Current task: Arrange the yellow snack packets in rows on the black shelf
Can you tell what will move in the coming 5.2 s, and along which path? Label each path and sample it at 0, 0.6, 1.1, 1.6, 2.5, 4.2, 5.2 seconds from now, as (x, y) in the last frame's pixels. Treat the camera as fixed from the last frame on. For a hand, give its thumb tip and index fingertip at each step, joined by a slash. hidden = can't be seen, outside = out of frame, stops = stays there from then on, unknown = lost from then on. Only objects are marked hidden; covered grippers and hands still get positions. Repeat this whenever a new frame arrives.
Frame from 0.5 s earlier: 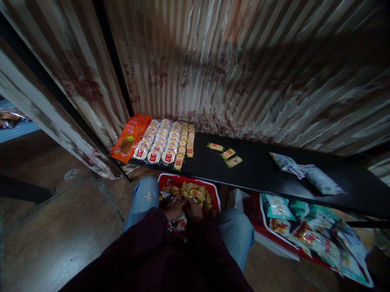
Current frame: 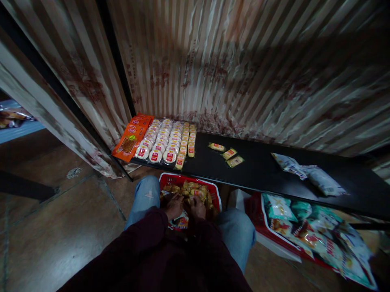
yellow snack packet with red label: hidden (191, 198) (189, 193) (191, 191) (192, 188) (186, 190) (191, 189)
left hand: (180, 207)/(186, 198) (184, 206)/(188, 193) (186, 200)/(188, 193) (187, 200)/(189, 191) (190, 195)/(189, 187) (186, 194)/(186, 193) (188, 196)/(188, 193)
right hand: (192, 199)/(189, 199) (199, 194)/(195, 193) (197, 193)/(190, 191) (195, 195)/(192, 190) (195, 192)/(194, 190) (190, 194)/(190, 190) (192, 196)/(193, 192)

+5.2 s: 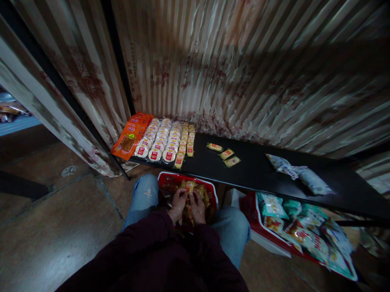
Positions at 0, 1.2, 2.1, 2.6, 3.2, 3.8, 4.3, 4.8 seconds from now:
yellow snack packet with red label: (190, 188) (194, 185) (195, 170) (193, 161) (191, 156) stops
left hand: (187, 195)/(187, 192) (187, 194)/(191, 186) (189, 182)/(193, 173) (190, 173)/(192, 163) (192, 164)/(192, 158) (193, 162)/(192, 157) stops
right hand: (191, 194)/(191, 190) (194, 191)/(196, 185) (196, 176)/(196, 171) (195, 166)/(195, 162) (194, 160)/(193, 156) (193, 160)/(193, 155) (197, 155)/(195, 153) (195, 153)/(192, 152)

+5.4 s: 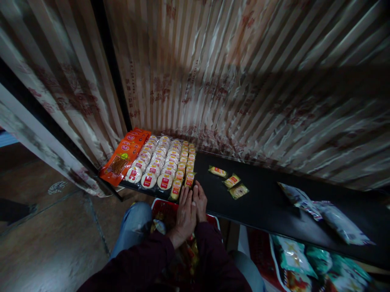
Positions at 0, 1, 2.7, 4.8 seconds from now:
left hand: (193, 204)/(192, 191) (182, 208)/(182, 192) unknown
right hand: (196, 186)/(195, 182) (189, 190)/(190, 182) (182, 231)/(180, 229) unknown

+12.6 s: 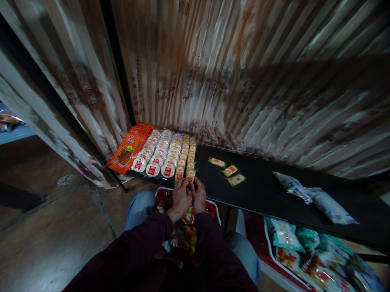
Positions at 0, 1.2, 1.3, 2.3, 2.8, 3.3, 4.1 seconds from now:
left hand: (187, 191)/(189, 179) (181, 192)/(186, 180) (180, 192)/(186, 180) (179, 195)/(186, 184) (182, 199)/(188, 189) (182, 207)/(189, 197) (177, 193)/(183, 183)
right hand: (192, 182)/(192, 178) (191, 179)/(192, 174) (191, 179)/(192, 175) (190, 181)/(192, 177) (190, 183)/(193, 179) (193, 191)/(194, 187) (189, 185)/(193, 177)

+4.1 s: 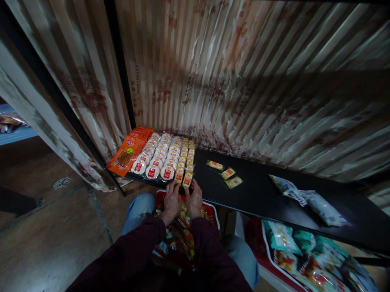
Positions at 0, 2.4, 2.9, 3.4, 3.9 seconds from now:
left hand: (176, 195)/(182, 185) (171, 224)/(177, 219) (174, 223)/(178, 213) (177, 217)/(178, 214) (175, 221)/(175, 212)
right hand: (187, 187)/(192, 180) (180, 219)/(180, 221) (183, 221)/(181, 217) (181, 222)/(177, 220) (181, 226)/(177, 223)

